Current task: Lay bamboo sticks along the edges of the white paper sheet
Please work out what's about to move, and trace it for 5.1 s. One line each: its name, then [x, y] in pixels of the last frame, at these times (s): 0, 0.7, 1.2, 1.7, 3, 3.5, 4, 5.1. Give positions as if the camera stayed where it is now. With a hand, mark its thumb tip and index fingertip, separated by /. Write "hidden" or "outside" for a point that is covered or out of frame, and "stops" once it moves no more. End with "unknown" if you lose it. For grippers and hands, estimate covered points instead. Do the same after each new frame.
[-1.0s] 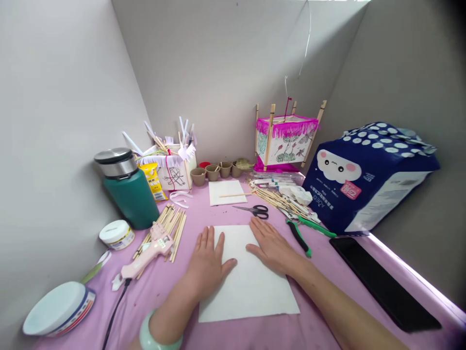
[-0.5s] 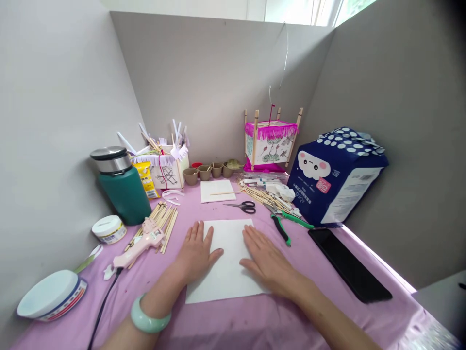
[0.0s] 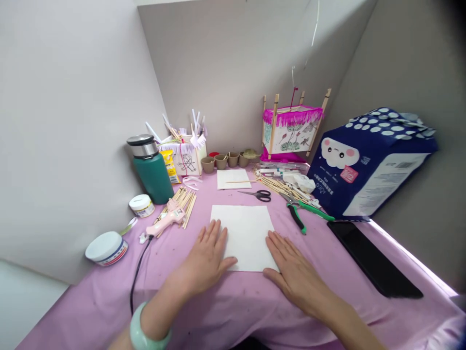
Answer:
left hand: [234, 254]/[227, 226] [213, 298]/[219, 278] unknown
right hand: [264, 269]/[265, 239] [330, 343]/[330, 305] unknown

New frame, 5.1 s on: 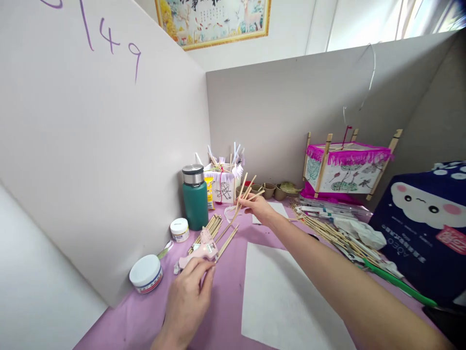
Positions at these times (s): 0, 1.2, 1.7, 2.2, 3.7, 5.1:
bamboo stick: hidden [244, 262] [239, 230] [235, 207] [236, 197] [257, 286]
bamboo stick: [244, 197] [332, 280] [306, 280] [303, 260] [258, 170] [286, 262]
bamboo stick: [248, 201] [335, 284] [308, 283] [307, 265] [256, 200] hidden
left hand: [212, 269]/[217, 269] [247, 254]/[248, 253] unknown
right hand: [238, 200]/[238, 201] [306, 256]/[316, 269] [287, 261]/[299, 273] [295, 248]/[298, 254] [255, 170]/[254, 174] [286, 260]/[292, 267]

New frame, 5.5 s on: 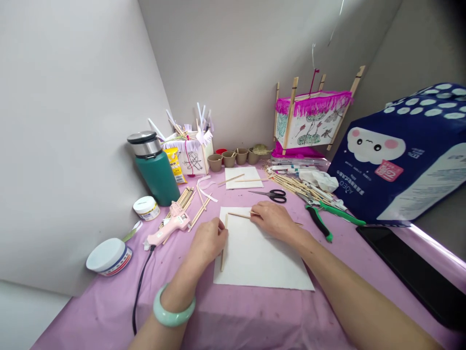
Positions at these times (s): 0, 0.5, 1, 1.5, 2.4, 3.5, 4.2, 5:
bamboo stick: hidden [277, 216] [277, 217] [276, 216] [276, 216] [276, 216] [293, 207] [289, 211]
right hand: [253, 216]/[256, 219] [252, 212]/[254, 215] [251, 211]/[253, 215] [251, 211]/[251, 213] [253, 212]/[251, 214] [254, 213]/[251, 216] [278, 206]/[275, 209] [273, 210]/[274, 213]

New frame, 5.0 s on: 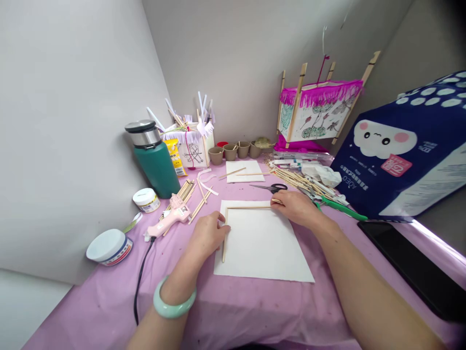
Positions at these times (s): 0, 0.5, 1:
bamboo stick: [291, 205] [291, 207] [295, 194]
right hand: [275, 204]/[276, 207] [273, 206]/[275, 209] [278, 190]/[277, 194]

